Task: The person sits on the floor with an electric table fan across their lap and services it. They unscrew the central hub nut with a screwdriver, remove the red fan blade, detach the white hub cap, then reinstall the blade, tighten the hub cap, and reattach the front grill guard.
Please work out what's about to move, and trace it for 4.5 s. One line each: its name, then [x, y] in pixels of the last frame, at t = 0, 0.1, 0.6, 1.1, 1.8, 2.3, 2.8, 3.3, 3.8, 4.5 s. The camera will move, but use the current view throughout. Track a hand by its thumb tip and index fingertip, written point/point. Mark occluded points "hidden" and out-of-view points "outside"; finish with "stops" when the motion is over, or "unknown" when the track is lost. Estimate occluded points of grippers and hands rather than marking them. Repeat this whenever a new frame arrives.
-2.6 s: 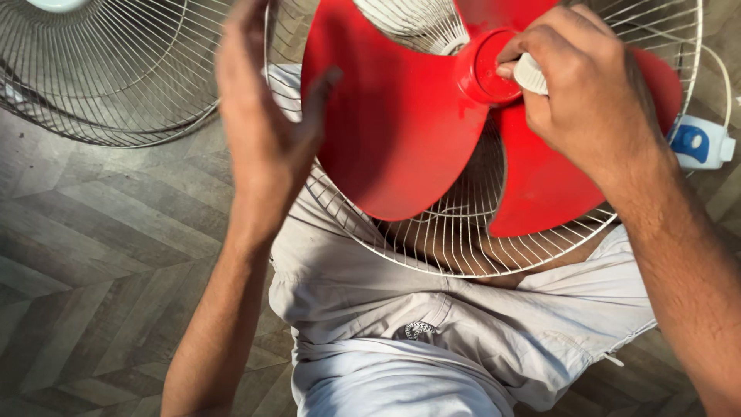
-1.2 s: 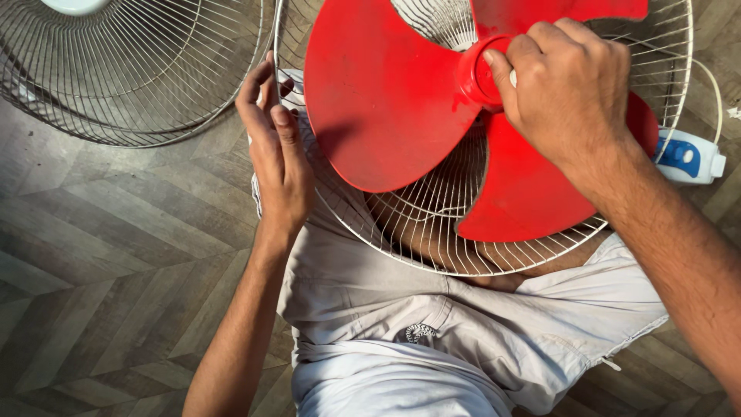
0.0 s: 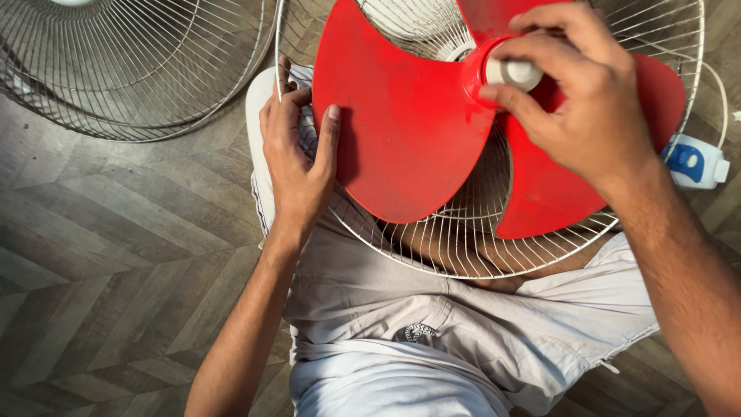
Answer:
right hand: [487, 97]/[506, 53] [486, 97]/[496, 65] [544, 100]/[566, 87] [528, 94]/[546, 52] [525, 85]/[550, 45] [505, 88]/[520, 46] [509, 95]/[498, 52] [524, 103]/[523, 56] [517, 81]/[531, 49] [533, 91]/[506, 69]

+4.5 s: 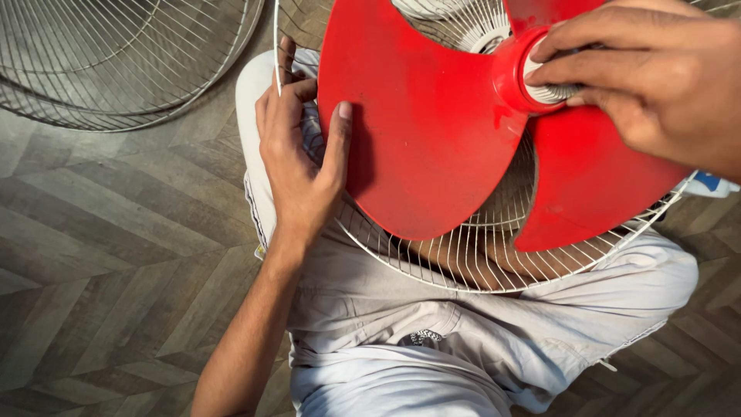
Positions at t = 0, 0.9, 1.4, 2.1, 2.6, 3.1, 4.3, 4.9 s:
white ribbed hub cap: [553, 71] [563, 74] [568, 75] [578, 75] [582, 71] [574, 72] [584, 68] [589, 73]
red three-blade fan propeller: [531, 73] [546, 82] [551, 83] [558, 87] [552, 84] [537, 94] [478, 111] [482, 114]
left hand: [343, 110]/[324, 98] [346, 113]/[327, 100] [347, 114]/[331, 105] [352, 111]/[334, 100] [351, 110]/[337, 97] [347, 108]/[336, 98] [322, 121]/[312, 106] [327, 123]/[315, 106]
right hand: [571, 89]/[545, 63] [556, 116]/[560, 42] [560, 114]/[549, 73] [577, 107]/[569, 51] [549, 107]/[598, 55] [581, 111]/[573, 58] [561, 116]/[612, 55] [528, 120]/[596, 30]

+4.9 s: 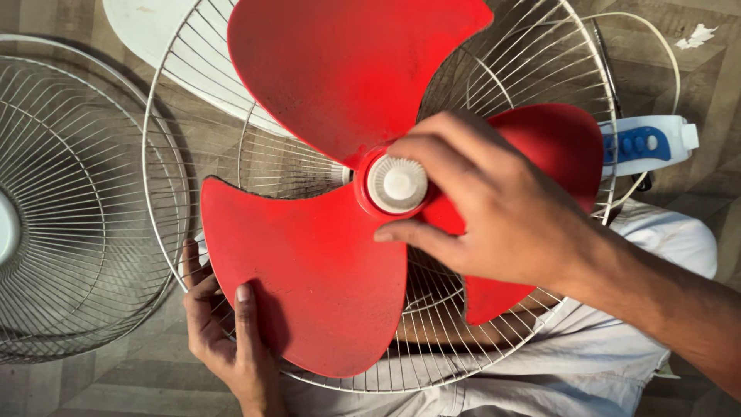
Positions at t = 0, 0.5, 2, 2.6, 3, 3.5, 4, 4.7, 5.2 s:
white ribbed hub cap: [397, 183] [399, 181] [395, 184] [401, 184] [422, 180] outside [722, 51] [640, 232] [609, 261]
red three-blade fan propeller: [390, 184] [391, 182] [388, 185] [393, 185] [390, 174] [439, 146] stops
crumpled white tissue piece: [695, 37] [695, 37] [695, 37] [695, 37] [695, 37] [695, 37] [706, 35] [576, 245] [557, 280]
left hand: [243, 287]/[231, 275] [242, 286]/[231, 275] [240, 283]/[232, 273] [246, 281]/[237, 271] [244, 276]/[234, 266] [233, 267]/[209, 247] [264, 298]/[226, 287] [602, 286]/[581, 225] [501, 294]/[503, 279]
right hand: [370, 244]/[380, 151] [407, 219]/[403, 158] [377, 258]/[347, 163] [398, 239]/[377, 145] [427, 213]/[418, 150] outside [698, 35]/[711, 31] [598, 240]/[578, 218] [570, 267]/[553, 255]

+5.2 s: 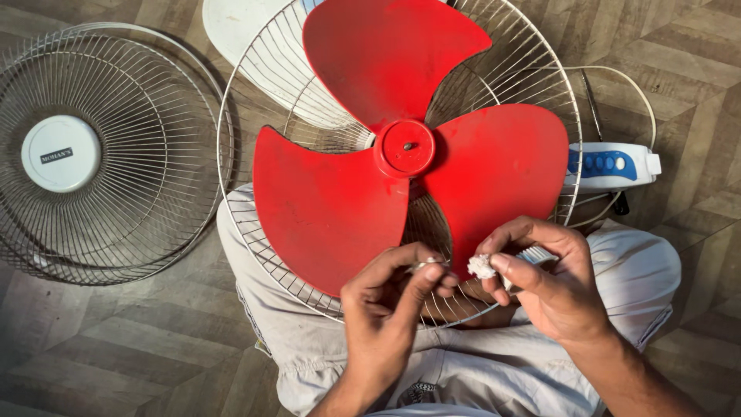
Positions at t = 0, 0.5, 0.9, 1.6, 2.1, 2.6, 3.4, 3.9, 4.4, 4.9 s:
white ribbed hub cap: [533, 261] [500, 271] [510, 263] [478, 272] [479, 270] [465, 268] [451, 258] [443, 255] [458, 248] [416, 147]
crumpled white tissue piece: [482, 266] [449, 279] [460, 257] [427, 257] [417, 266] [437, 285] [437, 253] [431, 252] [450, 250] [403, 148]
small torn tissue scrap: [431, 263] [399, 271] [110, 308] [153, 325] stops
left hand: [433, 271]/[439, 261] [386, 266]/[391, 260] [121, 319]/[117, 316] [401, 302]/[387, 273] [404, 271]/[408, 261] [421, 287]/[419, 280] [436, 293]/[435, 258] [429, 277]/[424, 251] [426, 276]/[420, 261] [243, 284]/[191, 270]
right hand: [501, 262]/[490, 252] [463, 282]/[458, 263] [478, 263]/[468, 243] [445, 266]/[442, 246] [437, 273]/[436, 251] [496, 241]/[452, 213] [481, 258]/[463, 215] [466, 258]/[452, 216] [494, 251]/[476, 212] [417, 171]/[418, 122]

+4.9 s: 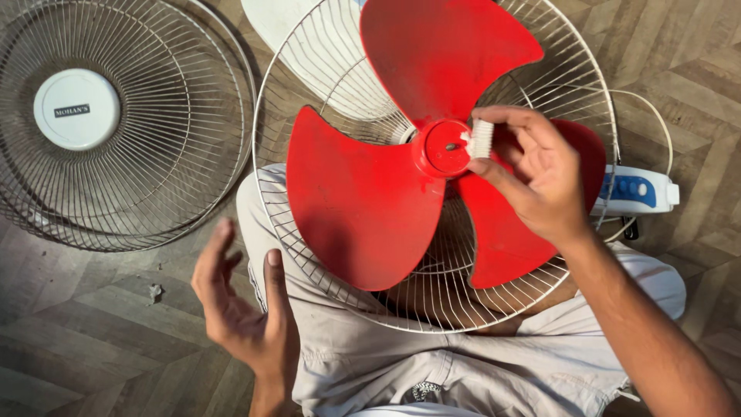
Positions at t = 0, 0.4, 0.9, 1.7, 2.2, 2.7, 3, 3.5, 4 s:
white ribbed hub cap: [480, 140] [452, 143] [443, 145] stops
left hand: [277, 254]/[228, 232] [304, 226]/[244, 187] [307, 213]/[284, 186] stops
right hand: [476, 166]/[489, 115] [445, 171]/[443, 122] [440, 177]/[438, 125] [428, 186]/[446, 114] [436, 174]/[460, 125] [472, 164]/[434, 138] [424, 172]/[465, 131] [452, 175]/[438, 133] [430, 178]/[447, 126]

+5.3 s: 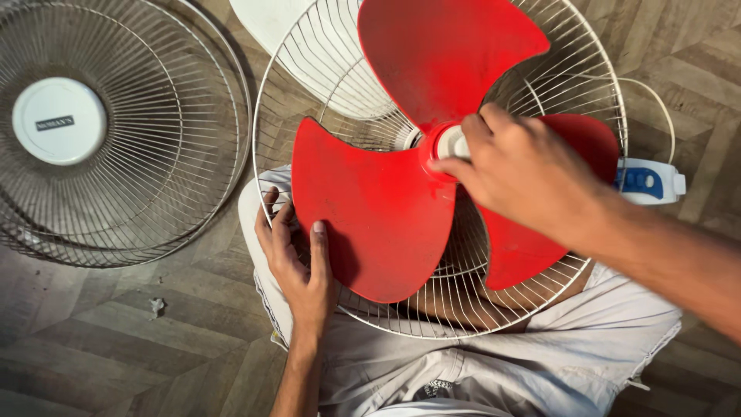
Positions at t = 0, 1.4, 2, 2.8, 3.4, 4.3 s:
white ribbed hub cap: [455, 145] [460, 142] [453, 143] [453, 147] [459, 150] [461, 160]
right hand: [444, 172]/[474, 138] [438, 161]/[496, 139] [439, 161]/[494, 146] [443, 176]/[487, 140] [447, 179]/[483, 138] [491, 162]/[444, 148]

